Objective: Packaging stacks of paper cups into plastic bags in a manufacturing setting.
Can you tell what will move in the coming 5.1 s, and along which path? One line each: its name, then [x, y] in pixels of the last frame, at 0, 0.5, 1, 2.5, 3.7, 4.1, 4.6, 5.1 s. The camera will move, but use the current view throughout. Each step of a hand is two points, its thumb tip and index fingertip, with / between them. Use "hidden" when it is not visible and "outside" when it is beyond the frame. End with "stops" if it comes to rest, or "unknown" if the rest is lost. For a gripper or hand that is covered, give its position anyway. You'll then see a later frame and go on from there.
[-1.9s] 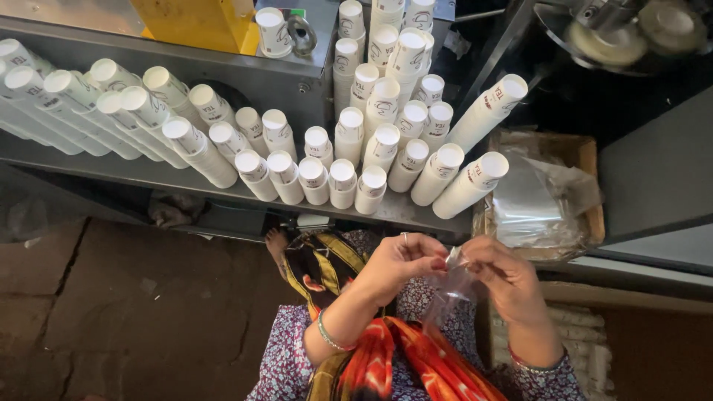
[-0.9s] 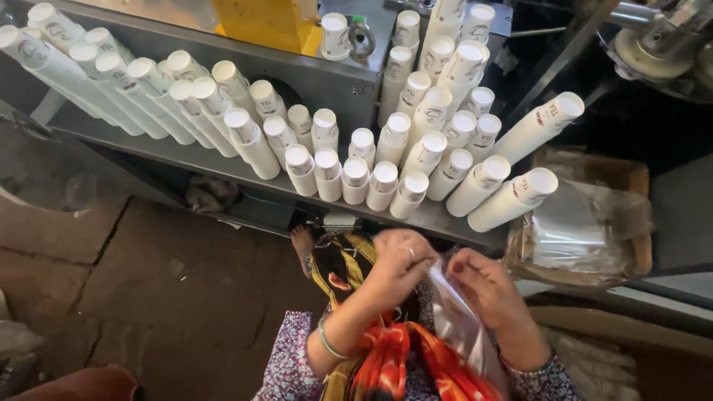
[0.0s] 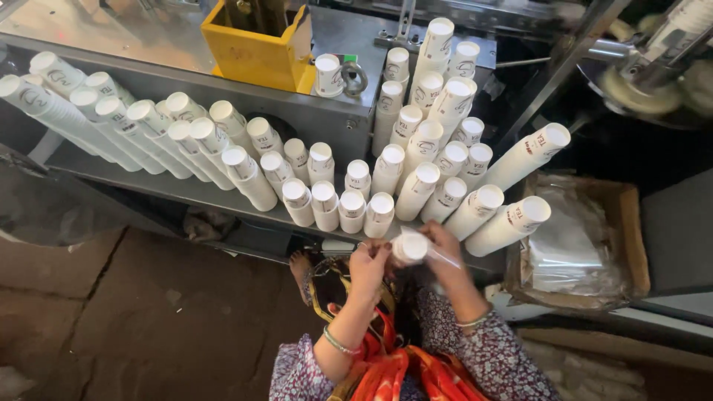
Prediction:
clear plastic bag: [423, 252] [417, 315] hidden hidden hidden hidden hidden hidden
short stack of paper cups: [409, 248] [417, 321] hidden hidden hidden hidden hidden hidden
stack of paper cups: [418, 190] [418, 190] [418, 190] [407, 221] [397, 194] stops
short stack of paper cups: hidden hidden hidden hidden [573, 233] [567, 243] [449, 220] [423, 220]
left hand: [389, 244]/[389, 243] [412, 251]/[418, 247] [437, 285]/[441, 277] [398, 244]/[393, 244] [453, 243]/[438, 240] [461, 238]/[449, 214] [426, 254]/[414, 234] [394, 254]/[392, 249]
right hand: [417, 237]/[418, 232] [433, 274]/[424, 264] [521, 321]/[527, 308] [417, 232]/[423, 199] [548, 248]/[586, 214] [544, 259]/[569, 222] [446, 226]/[462, 193] [416, 233]/[427, 197]

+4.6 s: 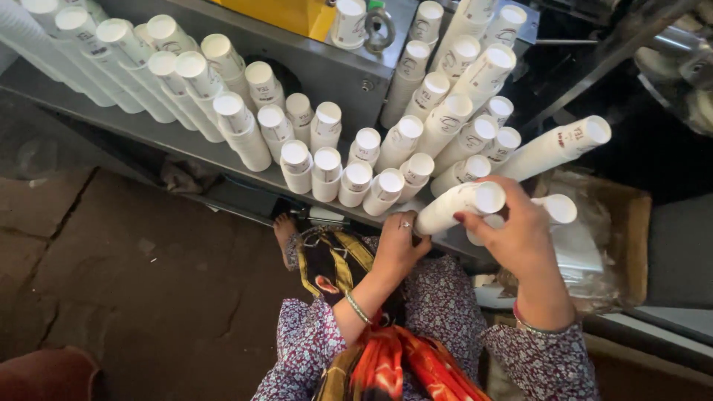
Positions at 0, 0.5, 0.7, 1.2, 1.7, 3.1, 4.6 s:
short stack of paper cups: [459, 207] [430, 203] [438, 204] [437, 206] [418, 206] stops
stack of paper cups: [485, 228] hidden hidden hidden hidden [466, 219] [461, 182]
tall stack of paper cups: [551, 211] [551, 211] [551, 211] [551, 211] [551, 211] [551, 211] [637, 245]
left hand: [427, 238]/[418, 216] [394, 234]/[393, 229] [407, 227]/[404, 234] [425, 228]/[421, 241] [409, 248]/[398, 252] [444, 243]/[444, 259] [496, 232]/[484, 205]
right hand: [461, 216]/[485, 183] [426, 218]/[444, 181] [430, 223]/[452, 183] [430, 223]/[454, 186] [472, 180]/[511, 151] [450, 236]/[475, 205] [536, 235]/[553, 211]

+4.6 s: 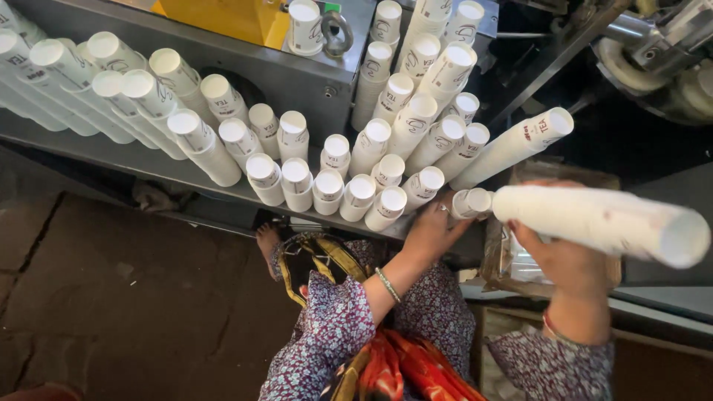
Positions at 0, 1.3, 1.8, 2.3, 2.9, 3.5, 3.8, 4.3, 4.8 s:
clear plastic bag: hidden hidden hidden hidden [540, 214] [500, 257] [469, 288] [454, 310] [451, 313]
tall stack of paper cups: [596, 222] [438, 209] [491, 192] [480, 191] stops
left hand: [470, 219]/[457, 193] [418, 231]/[412, 238] [418, 230]/[414, 243] [443, 250]/[434, 251] [455, 247]/[448, 246] [473, 277]/[464, 255] [475, 292]/[471, 278] [449, 285]/[445, 284] [437, 271]/[448, 254]
right hand: [504, 219]/[517, 194] [438, 231]/[447, 197] [467, 215]/[492, 178] [469, 199]/[490, 178] [567, 205]/[571, 198] [518, 259]/[521, 257] [484, 268]/[482, 264] [471, 307]/[464, 293] [453, 280]/[450, 258]

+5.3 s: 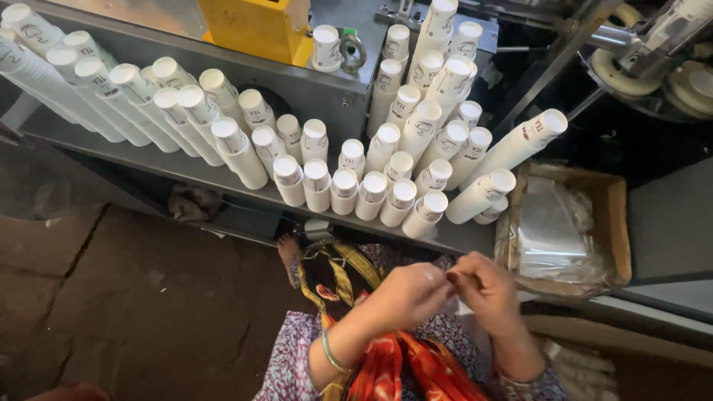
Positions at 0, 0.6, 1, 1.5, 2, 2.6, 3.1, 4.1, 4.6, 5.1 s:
clear plastic bag: [459, 312] [464, 239] [418, 300] [417, 332] hidden hidden hidden hidden hidden hidden
clear plastic bag: hidden hidden hidden hidden [544, 230] [526, 290] [487, 289] [418, 232] [405, 277] [426, 310]
short stack of paper cups: [398, 203] [398, 203] [398, 203] [398, 203] [398, 203] [398, 203] [398, 203] [402, 216] [398, 256] [417, 315]
short stack of paper cups: [424, 214] [425, 234] [418, 295] [416, 335] hidden hidden hidden hidden hidden hidden
left hand: [443, 293]/[441, 295] [406, 232]/[406, 230] [413, 242]/[415, 236] [454, 306]/[450, 295] [440, 273]/[439, 275] [470, 260]/[473, 252] [445, 264]/[458, 255] [382, 213]/[383, 212] [379, 233]/[382, 227] [440, 295]/[439, 280]
right hand: [451, 276]/[451, 278] [429, 220]/[431, 208] [435, 247]/[434, 240] [453, 312]/[460, 299] [538, 236]/[543, 226] [554, 277]/[544, 270] [469, 299]/[457, 288] [416, 201]/[412, 198] [406, 222]/[408, 219] [473, 255]/[475, 251]

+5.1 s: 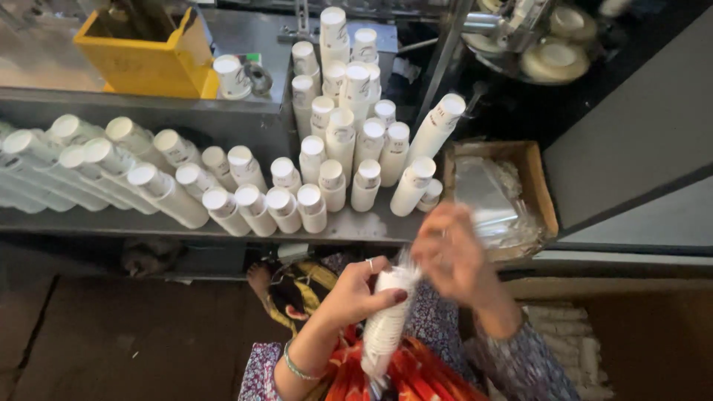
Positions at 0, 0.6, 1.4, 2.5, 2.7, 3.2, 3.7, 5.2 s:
clear plastic bag: hidden [487, 208] [456, 266] [375, 289] [382, 302] [395, 300] [362, 279] hidden
stack of paper cups: [365, 185] [365, 185] [365, 185] [365, 185] [365, 185] [365, 185] [354, 277] hidden
left hand: [402, 295]/[400, 281] [394, 266]/[397, 263] [430, 240]/[424, 220] [361, 275]/[365, 262] [356, 274]/[361, 267] [366, 280]/[371, 273] [340, 264]/[342, 260] [379, 274]/[383, 272]
right hand: [420, 250]/[420, 246] [464, 191]/[464, 183] [469, 247]/[463, 246] [368, 277]/[363, 262] [398, 268]/[392, 275] [371, 243]/[374, 245] [361, 239]/[361, 232] [484, 194]/[484, 188]

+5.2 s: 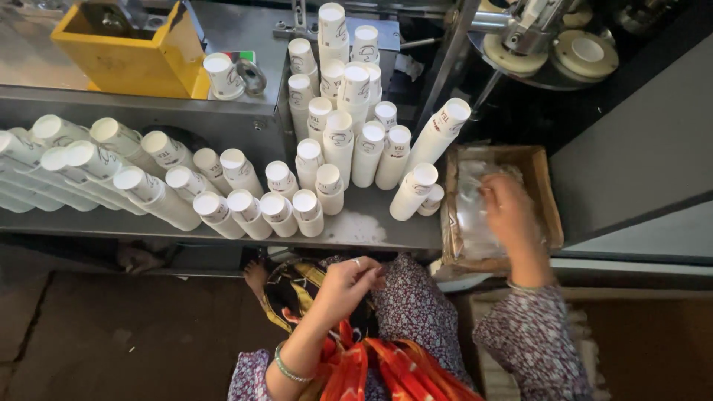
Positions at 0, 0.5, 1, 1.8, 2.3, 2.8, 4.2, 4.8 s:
clear plastic bag: [477, 206] [419, 292] [376, 300] [365, 313] [362, 321] [365, 311] [348, 302] [361, 273]
stack of paper cups: [330, 188] [330, 188] [330, 188] [324, 218] [320, 217] [320, 217] [320, 217] [342, 215]
left hand: [376, 273]/[380, 271] [407, 267]/[406, 269] [339, 263]/[348, 260] [348, 290]/[356, 278] [345, 276]/[350, 260] [359, 289]/[351, 291] [347, 268]/[343, 276] [331, 225]/[335, 223]
right hand: [488, 193]/[488, 187] [437, 277]/[436, 271] [404, 280]/[410, 273] [340, 222]/[343, 204] [380, 270]/[379, 278] [360, 258]/[361, 261] [353, 217]/[345, 208] [351, 197]/[347, 193]

